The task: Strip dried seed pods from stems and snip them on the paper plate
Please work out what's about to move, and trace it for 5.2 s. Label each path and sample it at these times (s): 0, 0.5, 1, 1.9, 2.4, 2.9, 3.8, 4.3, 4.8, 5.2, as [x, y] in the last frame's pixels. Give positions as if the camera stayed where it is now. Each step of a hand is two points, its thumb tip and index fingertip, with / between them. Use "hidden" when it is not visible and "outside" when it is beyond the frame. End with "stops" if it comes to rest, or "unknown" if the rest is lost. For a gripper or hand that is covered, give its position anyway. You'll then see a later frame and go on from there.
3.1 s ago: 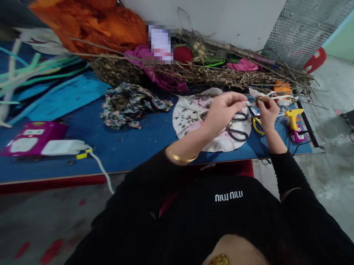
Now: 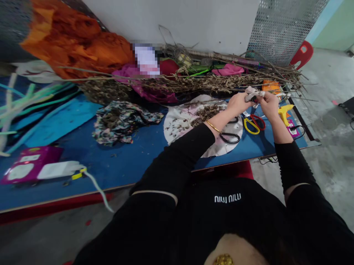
crumpled white cloth strip: [252, 93] [270, 81] [293, 84] [296, 91] stops
thin curved bare stem: hidden hidden hidden hidden [267, 88] [262, 82] [280, 69] [306, 65] [315, 49] [337, 15]
left hand: [252, 103]/[250, 102] [228, 108]/[227, 111] [215, 121]/[214, 124] [208, 120]/[209, 122] [208, 121]/[210, 123] [202, 87]/[208, 79] [200, 82]/[202, 87] [200, 83]/[202, 86] [200, 85]/[202, 87] [210, 87]/[215, 80]
right hand: [258, 95]/[254, 98] [281, 83]/[278, 84] [297, 84]/[299, 86] [253, 90]/[251, 88] [257, 85]/[254, 87] [262, 80]/[260, 83] [306, 70]/[306, 65] [337, 73]/[336, 68] unknown

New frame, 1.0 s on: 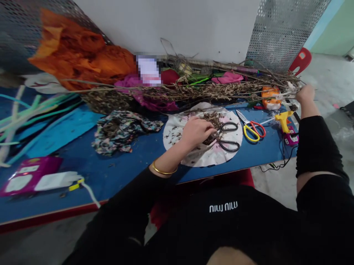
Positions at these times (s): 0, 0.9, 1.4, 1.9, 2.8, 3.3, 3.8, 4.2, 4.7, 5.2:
crumpled white cloth strip: [292, 90] [296, 97] stops
thin curved bare stem: hidden hidden [266, 94] [261, 88] [279, 76] [304, 71] [313, 57] [332, 27] [179, 126] [189, 114]
left hand: [215, 129]/[214, 132] [207, 128]/[208, 130] [208, 129]/[209, 130] [202, 95]/[207, 87] [200, 90]/[202, 95] [200, 91]/[202, 93] [200, 93]/[202, 95] [209, 95]/[214, 88] [234, 113]/[236, 115] [215, 104]/[223, 107]
right hand: [296, 90]/[298, 91] [253, 97]/[251, 94] [256, 92]/[253, 93] [262, 87]/[259, 89] [305, 77]/[305, 71] [337, 78]/[335, 73] unknown

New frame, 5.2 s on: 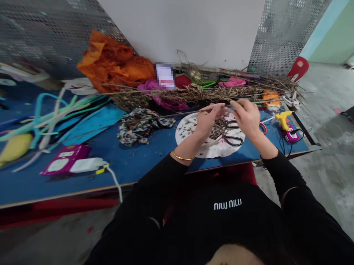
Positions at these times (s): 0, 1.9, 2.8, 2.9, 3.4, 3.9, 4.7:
thin curved bare stem: [199, 110] [238, 114] [259, 103] [261, 103] [284, 100] [271, 74] [222, 126]
left hand: [222, 102]/[228, 105] [209, 127]/[202, 135] [242, 126]/[239, 128] [242, 129]/[240, 130] [243, 133]/[240, 136] [247, 130]/[247, 126] [225, 127]/[225, 127]
right hand: [231, 111]/[224, 103] [289, 113]/[290, 109] [306, 98]/[307, 95] [309, 97]/[311, 95] [327, 87]/[330, 85] [299, 79]/[300, 81] [224, 128]/[216, 125]

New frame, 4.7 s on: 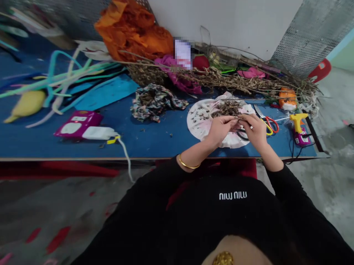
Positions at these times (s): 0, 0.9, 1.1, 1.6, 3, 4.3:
long dried stem with seed pods: hidden hidden hidden [243, 100] [228, 87] [210, 71]
left hand: [241, 119]/[240, 120] [246, 127]/[245, 126] [243, 130]/[241, 130] [224, 99]/[226, 98] [217, 93]/[213, 78] [200, 57]/[195, 58]
right hand: [240, 121]/[232, 116] [282, 99]/[280, 98] [277, 99]/[274, 100] [283, 98]/[280, 96] [259, 91]/[254, 91] [279, 85]/[277, 86]

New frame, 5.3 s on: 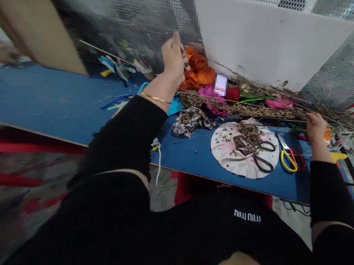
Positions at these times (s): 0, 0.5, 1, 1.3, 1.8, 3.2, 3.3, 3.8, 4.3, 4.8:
long dried stem with seed pods: [232, 74] [232, 96] [231, 99] [229, 101] [226, 102] [236, 104] [238, 104] [239, 103] [237, 108] [236, 105]
handful of dried seed pods: [183, 58] [229, 101] [231, 110] [227, 115] [219, 117] [253, 126] [251, 126] [247, 130] stops
left hand: [172, 31]/[181, 50] [236, 76]/[236, 83] [240, 90]/[229, 107] [238, 91]/[228, 108] [232, 97]/[224, 111] [258, 116]/[259, 122] [254, 117]/[258, 120] [254, 118]/[254, 119] unknown
right hand: [305, 118]/[302, 118] [280, 118]/[276, 118] [283, 121]/[279, 119] [286, 121]/[281, 119] [292, 122]/[288, 120] [282, 123]/[280, 122] [284, 123]/[280, 122] [283, 122]/[280, 121] [278, 124]/[276, 123] [281, 123]/[279, 122]

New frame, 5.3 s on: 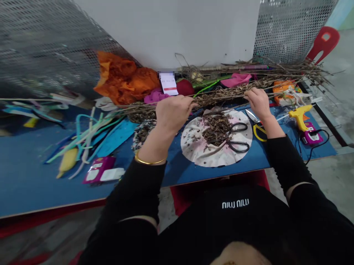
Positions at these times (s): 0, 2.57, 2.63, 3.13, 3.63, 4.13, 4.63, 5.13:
long dried stem with seed pods: [194, 99] [259, 43] [258, 46] [241, 59] hidden hidden hidden hidden
handful of dried seed pods: [181, 114] [209, 103] [207, 107] [203, 123] [209, 127] [210, 127] [211, 131] [214, 132]
left hand: [198, 104]/[191, 109] [221, 93]/[219, 99] [219, 99]/[218, 105] [202, 108]/[207, 110] [208, 114]/[208, 119] [207, 112]/[208, 122] [209, 112]/[212, 116] [206, 110]/[211, 118]
right hand: [244, 96]/[241, 97] [278, 40]/[280, 48] [277, 46]/[276, 54] [243, 63]/[251, 47] [208, 132]/[202, 122] [211, 136]/[203, 134] [212, 132]/[206, 130] [211, 132]/[209, 133]

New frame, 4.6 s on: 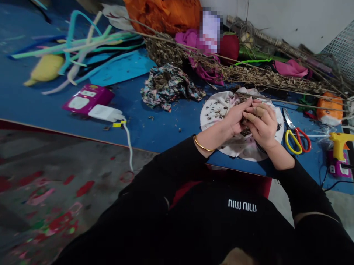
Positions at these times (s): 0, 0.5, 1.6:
left hand: [253, 96]/[256, 103] [250, 92]/[251, 104] [243, 84]/[251, 104]
right hand: [246, 120]/[240, 115] [244, 119]/[238, 118] [242, 126]/[249, 100]

